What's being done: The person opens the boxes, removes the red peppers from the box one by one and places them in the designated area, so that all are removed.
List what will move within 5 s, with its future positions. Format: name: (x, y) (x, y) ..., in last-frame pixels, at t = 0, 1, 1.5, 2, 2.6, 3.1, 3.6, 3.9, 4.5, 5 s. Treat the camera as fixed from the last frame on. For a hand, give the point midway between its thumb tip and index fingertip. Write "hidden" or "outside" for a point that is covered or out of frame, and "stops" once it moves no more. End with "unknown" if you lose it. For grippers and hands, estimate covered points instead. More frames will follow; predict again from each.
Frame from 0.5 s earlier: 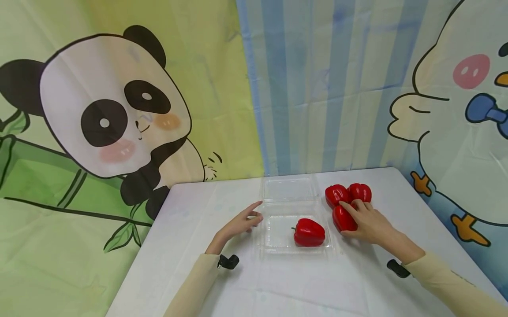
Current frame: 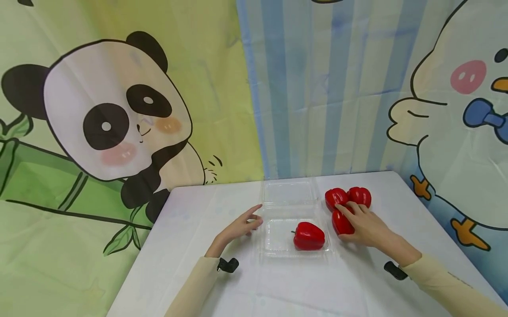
red bell pepper: (309, 236) (309, 236) (306, 236) (304, 237) (303, 237) (303, 233) (304, 230) (309, 226) (320, 219) (329, 215)
right hand: (338, 223) (316, 231) (308, 238) (306, 240) (303, 242) (303, 237) (306, 234) (311, 230) (321, 224) (331, 219)

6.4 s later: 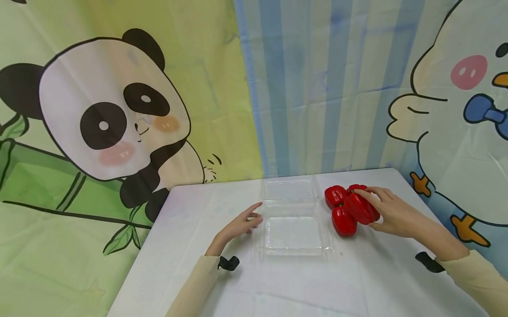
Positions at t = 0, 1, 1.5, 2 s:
red bell pepper: (361, 207) (372, 216) stops
right hand: (364, 213) (372, 221) (369, 222) (368, 223)

